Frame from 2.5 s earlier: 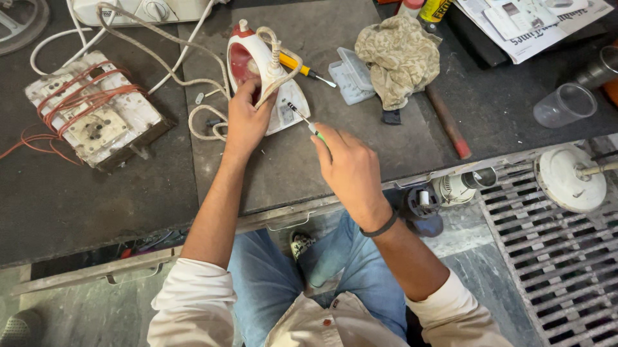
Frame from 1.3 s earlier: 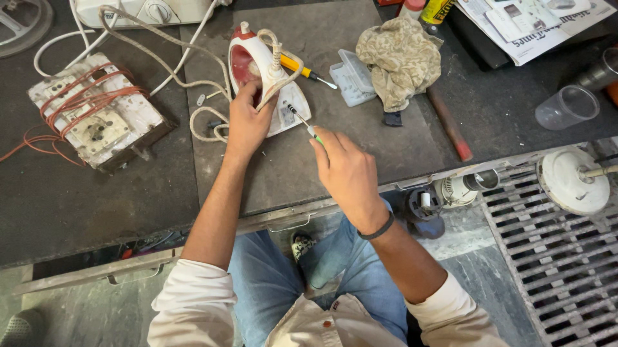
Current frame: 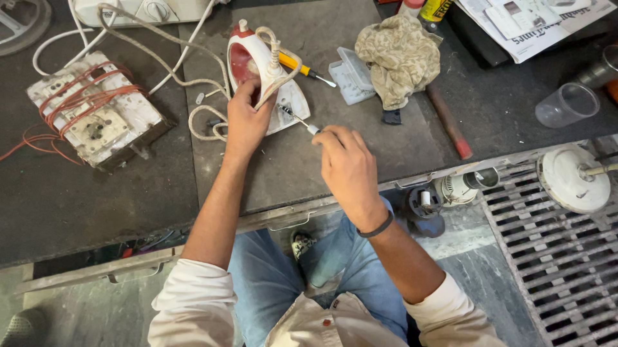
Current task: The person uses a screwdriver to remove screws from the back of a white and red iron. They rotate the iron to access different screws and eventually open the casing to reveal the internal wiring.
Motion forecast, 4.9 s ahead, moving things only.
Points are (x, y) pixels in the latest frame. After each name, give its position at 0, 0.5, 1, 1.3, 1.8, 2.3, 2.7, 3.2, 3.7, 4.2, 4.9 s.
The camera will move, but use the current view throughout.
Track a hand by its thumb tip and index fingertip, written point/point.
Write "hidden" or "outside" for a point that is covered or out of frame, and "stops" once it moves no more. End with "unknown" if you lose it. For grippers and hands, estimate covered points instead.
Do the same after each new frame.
white and red iron: (261, 77) (261, 77) (261, 75) (262, 76) (259, 76) (259, 77) (257, 74) (203, 69) (224, 67) (271, 76) (286, 63)
green-handled screwdriver: (313, 129) (348, 125) (354, 133) (335, 124) (335, 124) (335, 124) (335, 124) (347, 128) (322, 117) (318, 94) (320, 71)
white iron back cover: (288, 107) (288, 107) (288, 107) (288, 107) (288, 107) (288, 107) (285, 106) (202, 90) (206, 94) (246, 111) (266, 112)
small screw: hidden (320, 100) (323, 110) (323, 112) hidden hidden hidden hidden hidden hidden hidden
left hand: (275, 92)/(268, 82) (274, 92)/(267, 82) (274, 92)/(267, 82) (274, 93)/(268, 83) (274, 93)/(267, 85) (275, 93)/(267, 83) (266, 91)/(262, 80) (164, 89)/(183, 67) (176, 102)/(194, 74) (211, 108)/(234, 82) (230, 87)/(213, 58)
right hand: (325, 144)/(318, 139) (351, 136)/(349, 129) (361, 150)/(362, 138) (329, 134)/(342, 109) (325, 109)/(331, 97) (337, 105)/(340, 99) (339, 134)/(358, 121) (339, 124)/(347, 113) (291, 123)/(301, 97) (299, 84)/(292, 85) (295, 72)/(307, 56)

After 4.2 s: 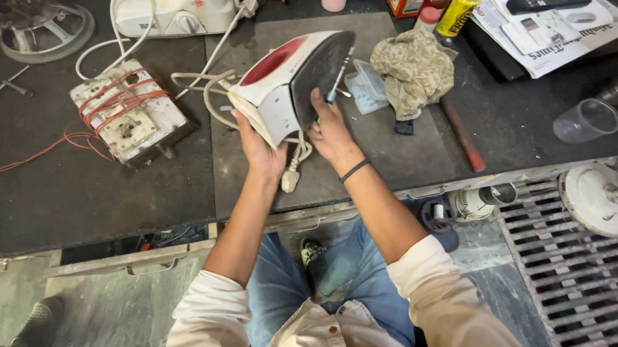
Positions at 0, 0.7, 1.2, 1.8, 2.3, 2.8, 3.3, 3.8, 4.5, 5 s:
white and red iron: (290, 83) (304, 71) (297, 73) (262, 71) (262, 73) (262, 74) (271, 75) (279, 76) (273, 76) (271, 77)
green-handled screwdriver: (332, 94) (335, 73) (319, 71) (284, 124) (284, 122) (275, 126) (284, 125) (261, 121) (274, 128) (266, 126)
white iron back cover: (265, 116) (283, 117) (286, 133) (282, 129) (283, 127) (283, 128) (288, 131) stops
left hand: (233, 112)/(255, 88) (251, 92)/(237, 65) (278, 94)/(283, 83) (249, 101)/(247, 76) (249, 103)/(244, 77) (252, 103)/(244, 78) (262, 107)/(253, 81) (268, 107)/(256, 81) (263, 109)/(254, 82) (260, 108)/(252, 82)
right hand: (316, 91)/(309, 93) (312, 80)/(324, 65) (301, 89)/(310, 61) (337, 149)/(337, 133) (335, 147)/(335, 132) (333, 147)/(333, 132) (325, 140)/(334, 142) (328, 148)/(319, 130) (328, 142)/(330, 131) (323, 145)/(320, 128)

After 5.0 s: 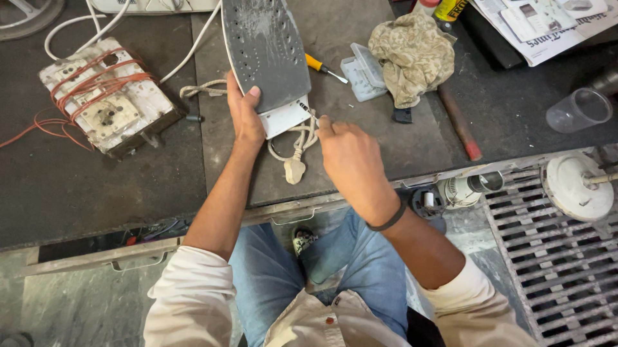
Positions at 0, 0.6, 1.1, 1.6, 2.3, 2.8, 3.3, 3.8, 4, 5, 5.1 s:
white and red iron: (267, 58) (265, 55) (254, 52) (209, 57) (203, 39) (208, 34) (206, 40) (203, 43) (214, 45) (228, 51) (233, 52)
green-handled screwdriver: (318, 120) (323, 121) (319, 118) (325, 118) (333, 103) (312, 94) (316, 74) (369, 54) (360, 35) (328, 50) (319, 74)
white iron back cover: (285, 118) (286, 116) (280, 112) (286, 107) (286, 107) (284, 97) (284, 95) (325, 64) (322, 35) (307, 32) (307, 32)
left hand: (256, 91)/(246, 62) (256, 91)/(248, 65) (246, 86)/(236, 60) (208, 83)/(225, 62) (205, 78)/(221, 52) (192, 69)/(211, 43) (174, 79)/(199, 49) (173, 76)/(197, 48) (178, 74)/(205, 49) (207, 74)/(237, 56) (221, 76)/(249, 61)
right hand: (324, 133)/(322, 115) (323, 130)/(333, 133) (322, 130)/(332, 129) (324, 127)/(333, 123) (309, 128)/(332, 97) (288, 115)/(308, 64) (299, 94)/(301, 87) (347, 75)/(351, 65) (338, 48)/(348, 40) (310, 63)/(314, 45) (305, 86)/(300, 61)

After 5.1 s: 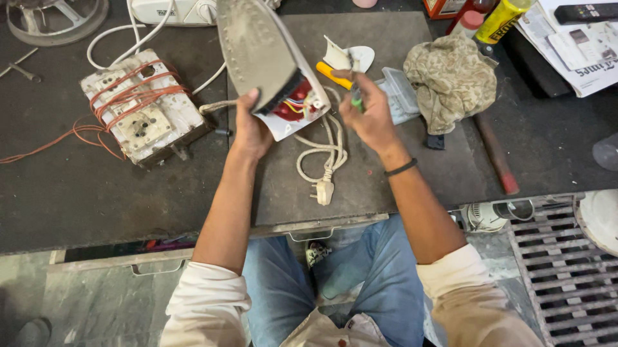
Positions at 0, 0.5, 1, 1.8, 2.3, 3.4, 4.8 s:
white and red iron: (268, 66) (294, 70) (296, 66) (271, 64) (274, 66) (322, 74) (304, 77)
green-handled screwdriver: (355, 92) (351, 114) (352, 96) (343, 95) (360, 90) (393, 80) (338, 57)
left hand: (255, 90)/(283, 74) (276, 98)/(297, 90) (281, 103)/(290, 74) (245, 81)/(269, 60) (252, 94)/(274, 63) (309, 136)/(333, 109) (266, 81)/(285, 114)
right hand: (340, 104)/(335, 77) (333, 134)/(341, 84) (340, 109)/(332, 100) (325, 109)/(332, 75) (341, 101)/(356, 62) (375, 83)/(366, 59) (319, 63)/(310, 40)

